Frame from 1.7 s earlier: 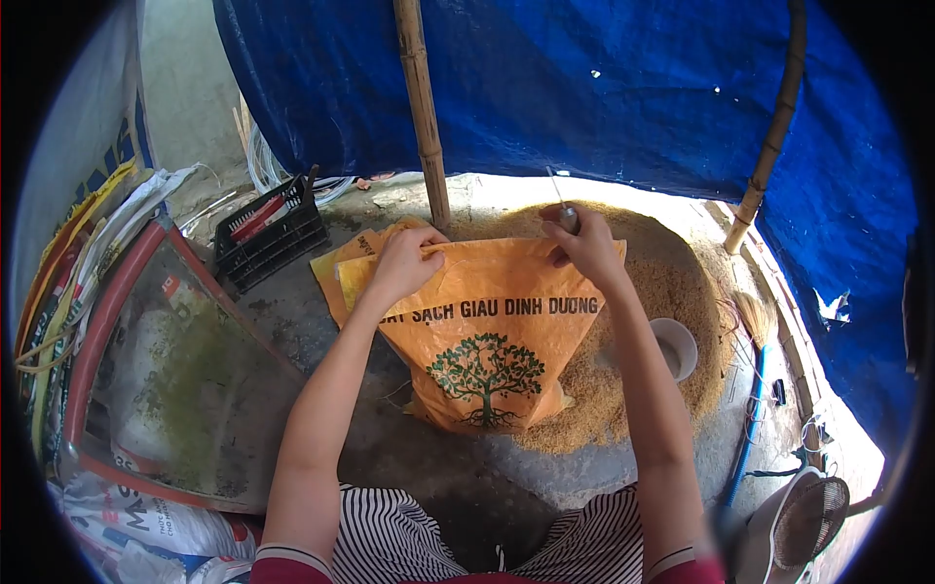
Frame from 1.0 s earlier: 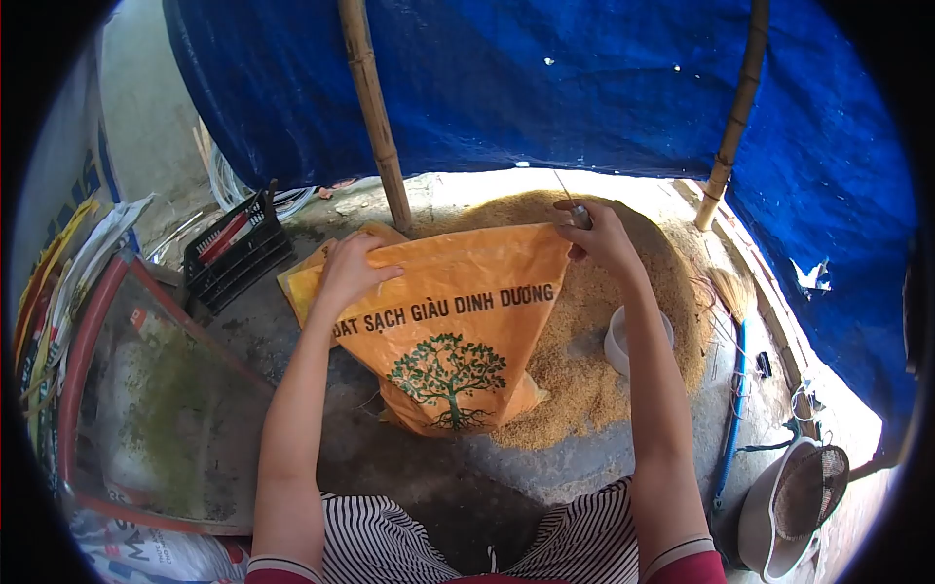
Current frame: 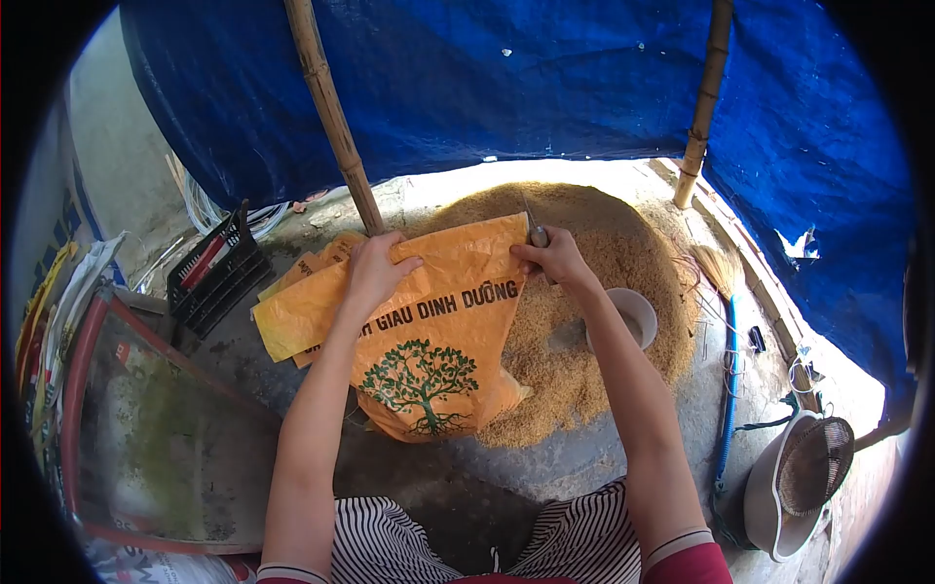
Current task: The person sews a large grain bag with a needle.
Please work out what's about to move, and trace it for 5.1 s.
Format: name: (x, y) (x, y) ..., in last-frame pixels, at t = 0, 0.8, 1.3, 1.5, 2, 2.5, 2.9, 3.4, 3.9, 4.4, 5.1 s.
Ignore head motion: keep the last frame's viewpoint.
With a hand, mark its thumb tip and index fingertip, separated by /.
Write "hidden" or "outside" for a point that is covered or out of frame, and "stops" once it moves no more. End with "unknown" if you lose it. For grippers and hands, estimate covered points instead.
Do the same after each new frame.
orange grain bag with tree print: (424, 324) (413, 332) (394, 306) (418, 302) (446, 313) (443, 317) (432, 316) (440, 316) (453, 305) stops
large needle with wooden handle: (538, 237) (540, 233) (583, 171) (590, 183) (541, 200) (447, 229) (441, 227) (462, 216) (431, 286) (426, 302) (423, 299)
left hand: (420, 263)/(403, 244) (329, 301)/(325, 273) (278, 282)/(276, 271) (319, 282)/(315, 267) (343, 284)/(339, 270) (329, 285)/(324, 274) (321, 278)/(317, 262) (376, 259)/(372, 251) (383, 252)/(374, 246) (393, 265)/(380, 246) unknown
right hand: (513, 248)/(525, 249) (514, 232)/(515, 238) (544, 165)/(545, 170) (555, 181)/(557, 184) (510, 201)/(507, 177) (429, 238)/(433, 239) (425, 234)/(429, 235) (441, 224)/(446, 219) (407, 299)/(426, 302) (410, 306)/(413, 315) (408, 300)/(411, 310)

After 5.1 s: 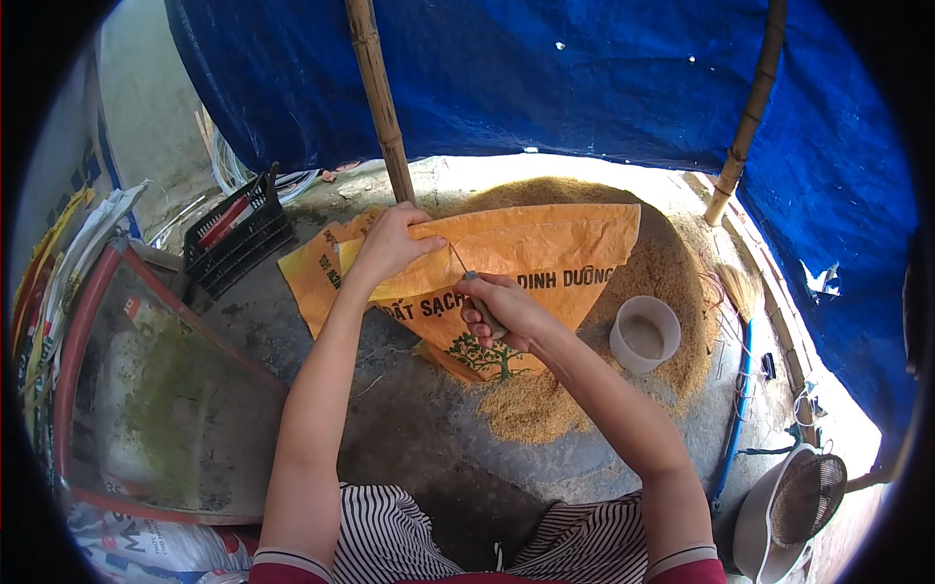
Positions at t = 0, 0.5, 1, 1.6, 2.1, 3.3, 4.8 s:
large needle with wooden handle: (473, 283) (470, 279) (458, 280) (464, 269) (467, 270) (463, 258) (464, 276)
right hand: (458, 283)/(459, 293) (461, 280)/(456, 290) (457, 269)/(451, 283) (460, 255)/(458, 272) (458, 269)/(468, 281) (451, 263)/(464, 270) (454, 281)/(458, 300)

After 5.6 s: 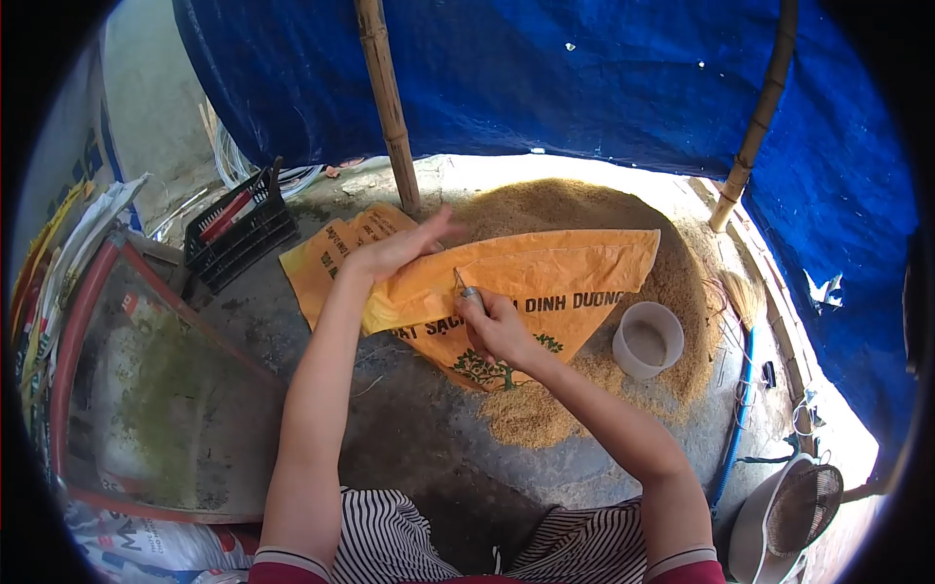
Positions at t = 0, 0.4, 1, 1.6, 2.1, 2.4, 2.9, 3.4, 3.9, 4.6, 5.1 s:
left hand: (448, 209)/(449, 228) (460, 222)/(465, 249) (432, 227)/(426, 234) (447, 260)/(426, 241) (446, 244)/(435, 236) (442, 242)/(431, 237) (434, 241)/(424, 234) (447, 237)/(439, 231) (461, 240)/(453, 231) (443, 253)/(435, 250) (444, 258)/(434, 255)
right hand: (459, 300)/(464, 317) (461, 296)/(465, 318) (457, 299)/(464, 315) (458, 298)/(462, 299) (458, 298)/(461, 302) (457, 297)/(458, 303) (457, 300)/(463, 303) (460, 307)/(469, 304) (469, 306)/(476, 294) (463, 306)/(469, 302) (465, 298)/(468, 314)

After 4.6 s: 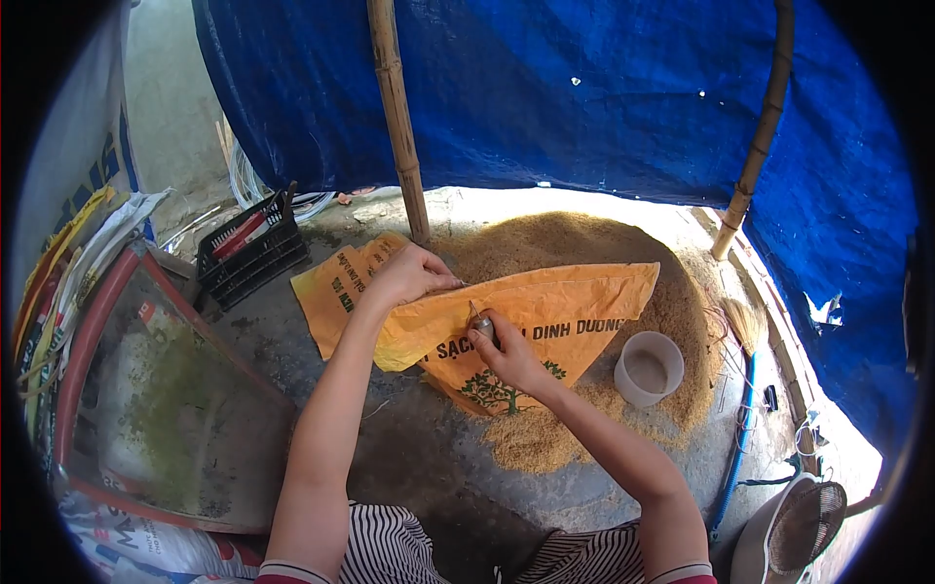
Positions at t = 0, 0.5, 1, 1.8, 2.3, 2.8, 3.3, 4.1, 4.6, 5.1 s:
large needle with wooden handle: (482, 326) (480, 326) (481, 324) (480, 315) (478, 315) (481, 333) (483, 335) (481, 311) (491, 305) (488, 318)
left hand: (453, 285)/(446, 281) (454, 289)/(444, 286) (417, 226)/(422, 235) (459, 291)/(451, 274) (456, 280)/(444, 270) (458, 283)/(451, 268) (460, 280)/(452, 270) (465, 262)/(452, 267) (464, 256)/(451, 262) (456, 287)/(449, 271)
right hand: (471, 334)/(476, 331) (473, 326)/(475, 342) (473, 323)/(476, 339) (471, 318)/(477, 300) (473, 320)/(469, 288) (477, 321)/(468, 289) (473, 321)/(465, 289) (479, 309)/(473, 279) (492, 297)/(469, 270) (486, 317)/(469, 284)

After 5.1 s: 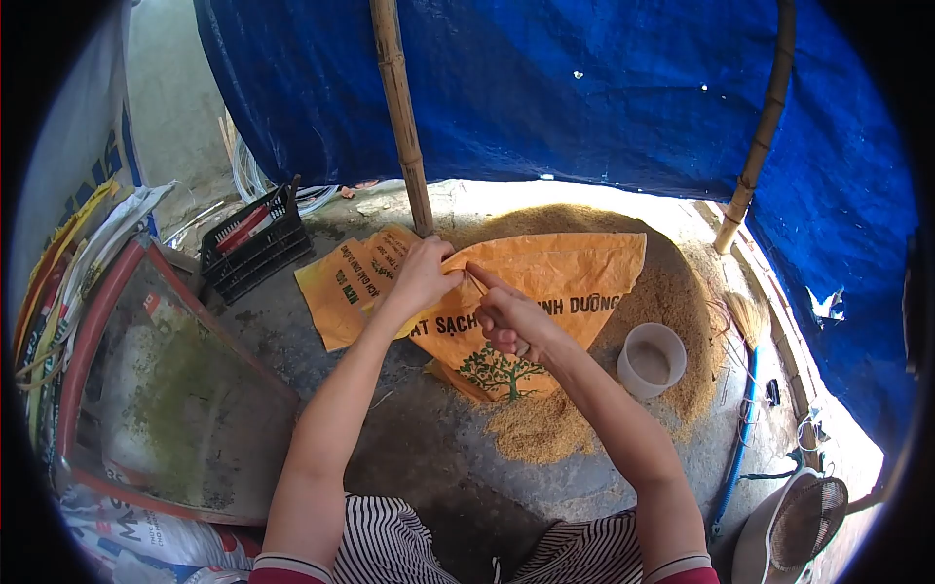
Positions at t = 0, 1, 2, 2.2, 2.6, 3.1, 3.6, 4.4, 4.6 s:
large needle with wooden handle: (491, 305) (494, 313) (489, 277) (483, 277) (495, 278) stops
right hand: (489, 303)/(471, 271) (489, 315)/(480, 274) (464, 282)/(473, 274) (456, 279)/(470, 272) (468, 272)/(470, 277) (477, 271)/(477, 275) (483, 265)/(482, 272) (474, 270)/(473, 278) (476, 275)/(474, 279)

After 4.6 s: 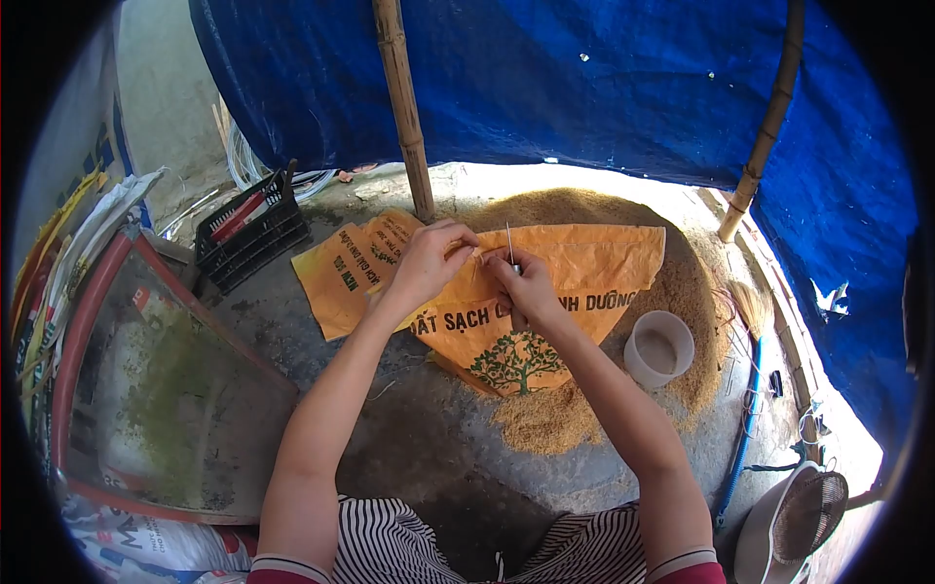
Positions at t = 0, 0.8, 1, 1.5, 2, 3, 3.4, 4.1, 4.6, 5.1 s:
left hand: (471, 249)/(471, 242) (478, 258)/(475, 246) (479, 261)/(469, 251) (478, 261)/(477, 252) (468, 258)/(460, 255) (469, 259)/(461, 256) (455, 232)/(470, 236) (425, 235)/(423, 237) (424, 220)/(433, 224) (435, 222)/(439, 224)
right hand: (489, 261)/(486, 265) (490, 259)/(491, 254) (493, 259)/(491, 258) (496, 259)/(492, 260) (498, 256)/(494, 253) (482, 264)/(481, 249) (485, 270)/(483, 258) (482, 285)/(474, 273) (472, 290)/(466, 279) (515, 251)/(519, 218)

